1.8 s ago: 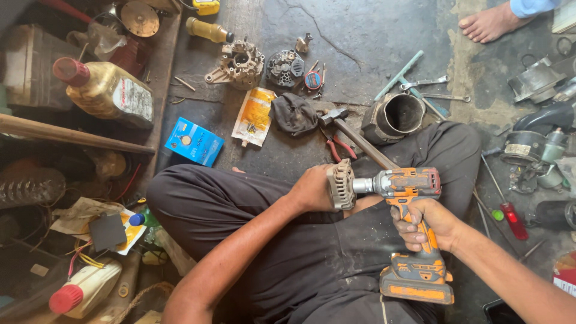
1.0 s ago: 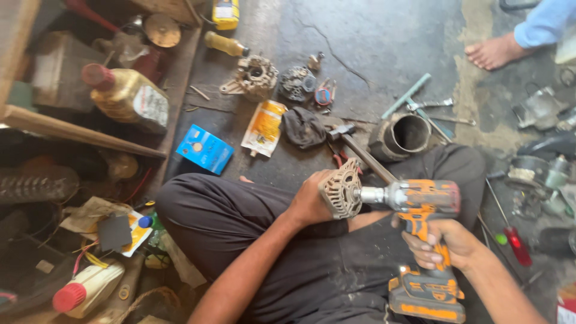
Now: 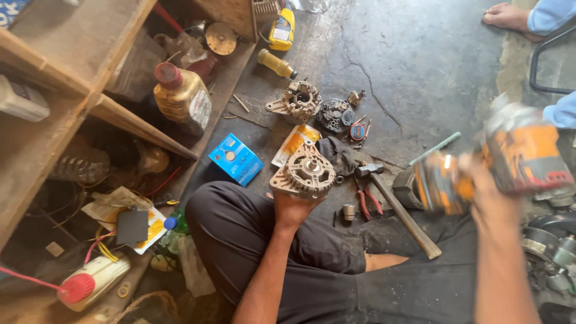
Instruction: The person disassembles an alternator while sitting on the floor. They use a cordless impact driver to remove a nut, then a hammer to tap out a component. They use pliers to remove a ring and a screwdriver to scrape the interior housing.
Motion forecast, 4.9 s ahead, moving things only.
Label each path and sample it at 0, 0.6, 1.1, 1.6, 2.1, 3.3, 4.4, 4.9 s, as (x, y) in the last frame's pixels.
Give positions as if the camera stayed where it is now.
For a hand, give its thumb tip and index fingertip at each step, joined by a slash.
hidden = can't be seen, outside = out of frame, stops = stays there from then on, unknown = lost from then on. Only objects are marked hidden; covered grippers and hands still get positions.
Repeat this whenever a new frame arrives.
orange cordless impact driver: (491, 167) (420, 102) (427, 119) stops
silver alternator front housing: (307, 172) (312, 177) (309, 177) (301, 176) (310, 179) (379, 224) (361, 207) (410, 258)
alternator rotor with shaft: hidden hidden hidden hidden hidden hidden (378, 233) (409, 260)
left hand: (330, 193)/(310, 166) (332, 197)/(320, 171) (331, 201)/(317, 175) (321, 195)/(309, 172) (335, 202)/(322, 174) (380, 241)/(380, 213) (367, 235)/(373, 206) (390, 308)/(404, 207)
right hand: (464, 167)/(482, 149) (401, 95)/(422, 95) (349, 187)/(366, 181) (355, 200)/(362, 186) (354, 171)/(353, 160) (355, 255)/(395, 200) (353, 240)/(375, 205) (434, 291)/(409, 228)

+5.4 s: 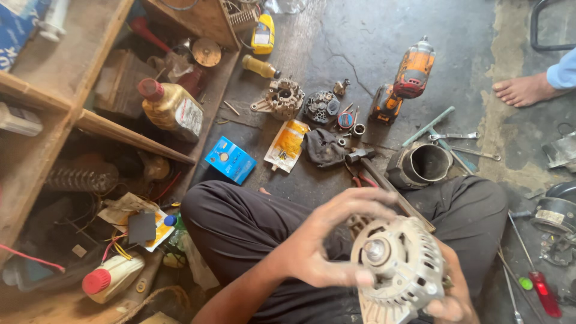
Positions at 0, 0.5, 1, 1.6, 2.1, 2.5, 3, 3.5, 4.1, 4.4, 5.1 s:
silver alternator front housing: (398, 265) (412, 275) (403, 277) (369, 293) outside outside outside outside outside outside (343, 215)
alternator rotor with shaft: (409, 251) (458, 290) (452, 291) (401, 296) outside outside outside outside outside hidden hidden
left hand: (369, 291)/(383, 219) (383, 270)/(386, 252) outside/(394, 224) outside/(386, 264) outside/(362, 298) outside/(369, 295) outside/(371, 292) outside/(345, 314) outside/(329, 318) outside/(343, 297) (343, 243)/(324, 183)
right hand: (437, 303)/(398, 229) (443, 317)/(417, 236) (437, 323)/(411, 245) (386, 311)/(369, 267) outside/(366, 321) outside/(364, 307) outside/(370, 295) outside/(359, 305) outside/(360, 305) outside/(355, 297) (372, 211)/(376, 202)

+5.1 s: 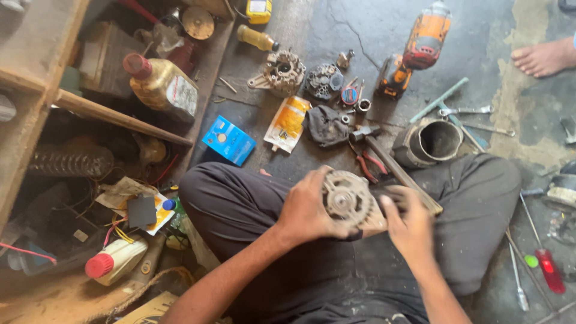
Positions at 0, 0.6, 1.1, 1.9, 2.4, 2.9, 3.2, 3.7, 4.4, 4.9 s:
silver alternator front housing: (349, 202) (335, 169) (347, 172) (334, 172) (342, 176) (340, 174) (338, 167) (336, 168) (335, 169) (345, 174)
red-handled pliers: (368, 164) (368, 164) (368, 164) hidden hidden (365, 158) (367, 165) (372, 179) (359, 173) (396, 184)
wooden-handled hammer: (394, 167) (380, 149) (401, 166) stops
left hand: (349, 230)/(329, 168) (346, 197)/(320, 155) (354, 200)/(349, 149) (349, 195)/(344, 153) (348, 183)/(340, 158) (345, 189)/(338, 149) (349, 185)/(335, 143) (350, 183)/(336, 142) (353, 187)/(339, 142) (356, 194)/(342, 148)
right hand: (381, 195)/(384, 186) (395, 172)/(393, 156) (359, 156)/(358, 151) (354, 156)/(353, 156) (377, 167)/(375, 161) (366, 182)/(364, 160) (367, 174)/(374, 164) (374, 191)/(383, 181) (361, 182)/(368, 168) (390, 200)/(396, 184)

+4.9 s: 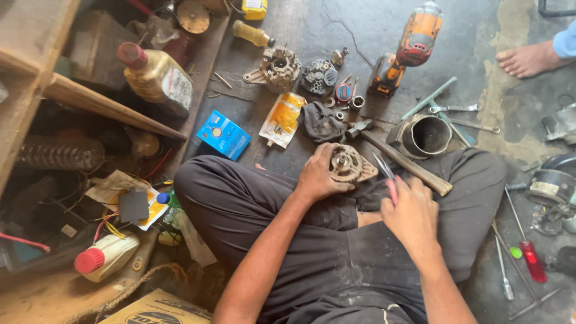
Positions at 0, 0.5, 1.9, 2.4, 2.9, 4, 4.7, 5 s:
silver alternator front housing: (348, 165) (350, 177) (377, 105) (383, 86) stops
alternator rotor with shaft: hidden hidden (348, 181) (349, 180) (351, 180) (341, 160) (347, 169) (334, 156)
square bearing retainer plate: hidden hidden hidden hidden hidden hidden (357, 175) (372, 145)
left hand: (352, 188)/(339, 142) (353, 194)/(348, 145) (347, 194)/(353, 163) (347, 192)/(350, 162) (345, 200)/(352, 160) (353, 180)/(338, 142) (347, 178)/(342, 147) (340, 172)/(328, 139)
right hand: (385, 193)/(391, 178) (349, 202)/(355, 149) (375, 122)/(400, 95) (338, 96)/(330, 94) (350, 83)/(349, 83) (349, 178)/(353, 151) (350, 179)/(353, 154) (358, 146)/(375, 129)

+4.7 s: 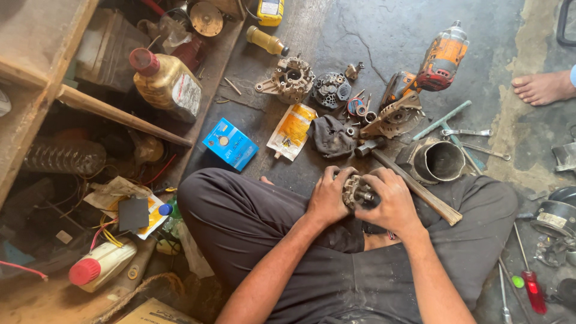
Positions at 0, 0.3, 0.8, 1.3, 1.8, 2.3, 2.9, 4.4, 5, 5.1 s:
silver alternator front housing: (396, 118) (396, 118) (396, 118) (402, 113) (400, 151) (392, 242) (387, 243) (384, 254) stops
alternator rotor with shaft: (357, 193) (344, 177) (333, 122) (333, 116) (327, 103) stops
square bearing retainer plate: (364, 193) (381, 163) (349, 138) stops
left hand: (356, 201)/(353, 168) (348, 193)/(338, 158) (316, 131)/(326, 102) (332, 137)/(328, 103) (351, 130)/(353, 126) (362, 185)/(408, 205) (358, 188)/(401, 208) (381, 214)/(396, 210) (378, 208)/(396, 223) (376, 207)/(396, 223)
right hand: (360, 204)/(365, 179) (370, 169)/(388, 153) (388, 186)/(396, 179) (412, 117)/(431, 101) (423, 142)/(430, 135) (372, 276)/(399, 238) (368, 273)/(385, 243) (380, 270)/(368, 233) (393, 275)/(375, 243) (394, 271)/(375, 242)

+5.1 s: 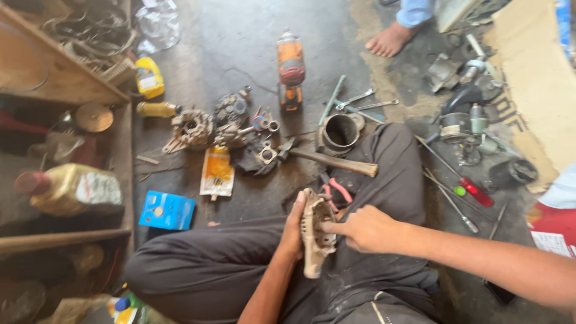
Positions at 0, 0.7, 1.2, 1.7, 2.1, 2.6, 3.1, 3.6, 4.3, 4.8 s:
silver alternator front housing: (317, 231) (270, 191) (268, 187) (270, 189) (269, 192) (274, 191) (284, 190) (278, 188) (285, 192) (285, 193)
flat blue-grey scraper blade: (374, 116) (374, 116) (374, 116) (360, 111) (373, 99) (382, 155) (351, 144) (362, 156) (269, 205) (265, 204)
slim steel ring spanner: (379, 104) (379, 104) (379, 104) (362, 100) (373, 91) (356, 95) stops
left hand: (300, 194)/(326, 198) (246, 179)/(264, 155) (230, 177)/(267, 158) (231, 177)/(266, 158) (232, 179)/(263, 162) (240, 176)/(271, 162) (251, 174)/(281, 164) (242, 174)/(274, 161) (253, 175)/(282, 167) (255, 175)/(281, 169)
right hand: (349, 239)/(321, 224) (353, 187)/(351, 179) (371, 119)/(376, 101) (371, 115)/(377, 106) (394, 103)/(399, 93) (381, 162)/(374, 161) (366, 149)/(377, 143) (374, 154)/(384, 144) (306, 202)/(302, 195) (306, 202)/(302, 192)

